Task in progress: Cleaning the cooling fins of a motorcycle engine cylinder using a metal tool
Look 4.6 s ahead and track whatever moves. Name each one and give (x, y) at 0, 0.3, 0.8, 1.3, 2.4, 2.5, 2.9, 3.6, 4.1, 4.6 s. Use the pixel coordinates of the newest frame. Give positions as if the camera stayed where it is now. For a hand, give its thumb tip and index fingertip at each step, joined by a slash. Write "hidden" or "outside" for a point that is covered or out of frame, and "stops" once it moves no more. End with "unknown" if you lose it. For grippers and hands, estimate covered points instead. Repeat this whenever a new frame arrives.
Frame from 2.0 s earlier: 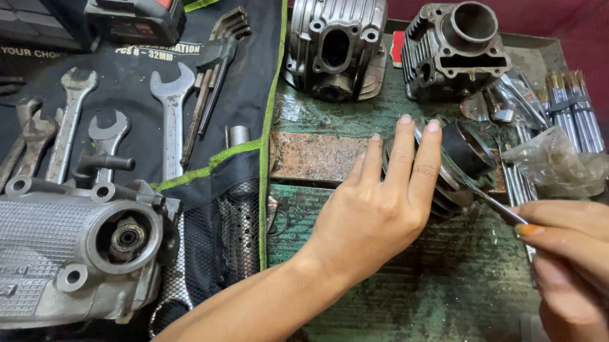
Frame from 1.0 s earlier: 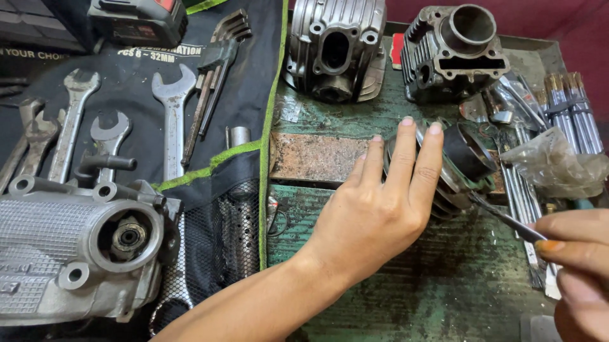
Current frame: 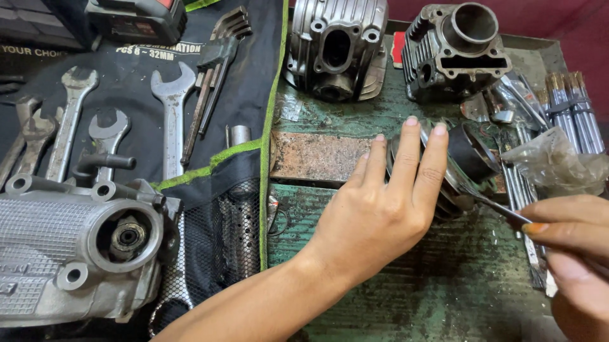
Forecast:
thin silver-handled brush: (557, 243) (558, 238) (555, 245) (571, 253) (567, 237) (569, 239) (574, 248) (571, 252) (550, 231) (554, 234)
left hand: (421, 172)/(440, 131) (420, 172)/(439, 130) (420, 175)/(441, 131) (422, 173)/(443, 132) (417, 171)/(440, 128) (416, 170)/(439, 128) (412, 168)/(433, 123) (406, 167)/(426, 120) (403, 165)/(423, 119) (392, 165)/(415, 114)
right hand: (559, 261)/(533, 238) (567, 240)/(548, 236) (554, 257)/(531, 237) (573, 257)/(552, 249) (571, 248)/(540, 228) unknown

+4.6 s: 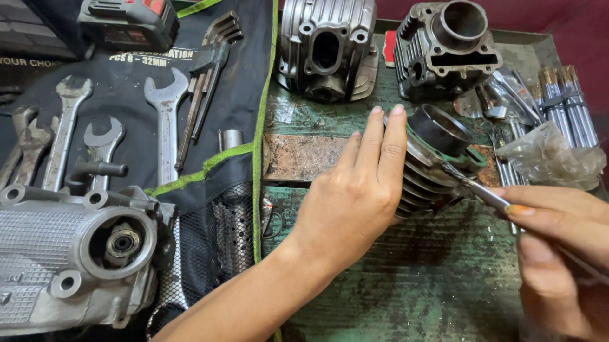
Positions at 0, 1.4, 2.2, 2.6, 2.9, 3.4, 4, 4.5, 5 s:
finned engine cylinder with green gasket: (419, 161) (418, 156) (412, 150) stops
thin silver-handled brush: (536, 227) (528, 204) (521, 198) (524, 200) (524, 201) (521, 198) (523, 203) (523, 216) (516, 204)
left hand: (378, 163)/(397, 112) (395, 215)/(382, 106) (403, 202)/(369, 98) (404, 200)/(369, 98) (406, 201)/(370, 98) (403, 204)/(374, 100) stops
right hand: (531, 245)/(516, 216) (509, 203)/(502, 179) (491, 191)/(485, 166) (491, 189)/(491, 167) (492, 190)/(490, 168) (497, 200)/(493, 170) (493, 199)/(487, 173) (483, 208)/(475, 181) (488, 199)/(480, 177)

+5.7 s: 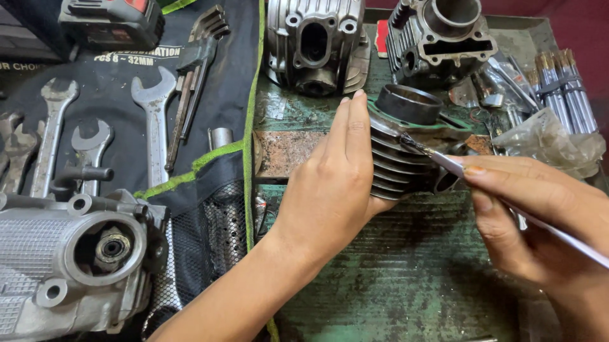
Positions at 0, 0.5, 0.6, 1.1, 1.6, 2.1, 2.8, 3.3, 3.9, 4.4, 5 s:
finned engine cylinder with green gasket: (402, 144) (404, 147) (402, 143) (399, 144) (400, 143) (406, 150) (405, 151) (405, 153) (403, 153) (404, 158) (415, 163)
thin silver-handled brush: (504, 199) (506, 205) (510, 202) (493, 204) (493, 204) (492, 213) (505, 234) (510, 246) (489, 233) (537, 233) (554, 239)
left hand: (393, 199)/(359, 96) (393, 203)/(364, 97) (394, 201)/(359, 95) (388, 195)/(355, 96) (389, 198)/(355, 96) (386, 211)/(369, 104) (383, 219)/(368, 106) (367, 169)/(368, 107) (363, 157)/(366, 107) (373, 156)/(386, 111) (385, 160)/(417, 119)
right hand: (479, 199)/(468, 172) (479, 202)/(471, 174) (481, 199)/(472, 173) (463, 194)/(451, 172) (465, 194)/(451, 174) (466, 215)/(451, 184) (478, 242)/(470, 200) (479, 243)/(476, 211) (463, 224)/(458, 201) (530, 245)/(511, 224) (552, 238)/(525, 223)

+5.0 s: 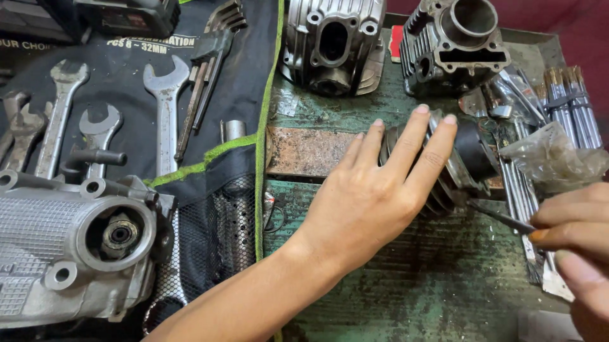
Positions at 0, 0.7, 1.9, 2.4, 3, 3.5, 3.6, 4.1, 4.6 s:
thin silver-handled brush: (567, 249) (572, 234) (574, 238) (593, 259) (541, 255) (562, 278) (559, 263) (535, 278) (534, 267)
left hand: (407, 161)/(444, 122) (406, 161)/(460, 121) (431, 247)/(449, 107) (440, 233)/(432, 110) (446, 229)/(435, 110) (445, 228)/(428, 112) (447, 231)/(428, 112) (439, 252)/(427, 116) (436, 253)/(424, 114)
right hand: (566, 248)/(538, 232) (577, 249)/(546, 228) (573, 250)/(545, 226) (587, 263)/(553, 239) (511, 246)/(500, 217) (550, 275)/(533, 261) (550, 268)/(532, 240) (505, 269)/(503, 248) (505, 269)/(503, 236)

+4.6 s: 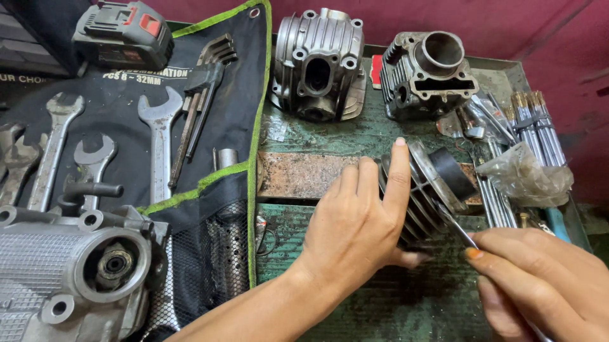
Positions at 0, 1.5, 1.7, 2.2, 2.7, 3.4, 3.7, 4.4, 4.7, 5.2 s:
thin silver-handled brush: (500, 280) (504, 271) (520, 286) (507, 272) (508, 276) (525, 284) (525, 275) (513, 284) (528, 289) (546, 293)
right hand: (475, 283)/(471, 252) (482, 267)/(469, 245) (498, 279)/(484, 253) (486, 268)/(472, 246) (484, 268)/(471, 247) (497, 274)/(487, 252) (497, 267)/(485, 244) (487, 279)/(479, 252) (492, 275)/(483, 259) (518, 283)/(499, 264)

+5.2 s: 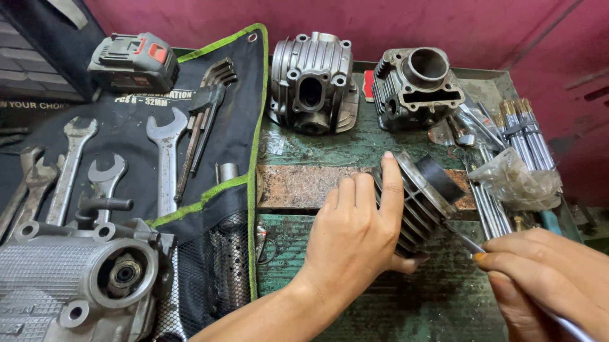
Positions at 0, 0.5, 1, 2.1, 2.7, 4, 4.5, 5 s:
thin silver-handled brush: (517, 286) (514, 283) (505, 275) (502, 272) (505, 275) (510, 271) (515, 275) (507, 273)
right hand: (491, 278)/(475, 262) (476, 262)/(461, 250) (474, 265)/(459, 250) (470, 265)/(457, 247) (474, 263)/(460, 250) (483, 264)/(459, 242) (487, 266)/(466, 250) (485, 272)/(463, 245)

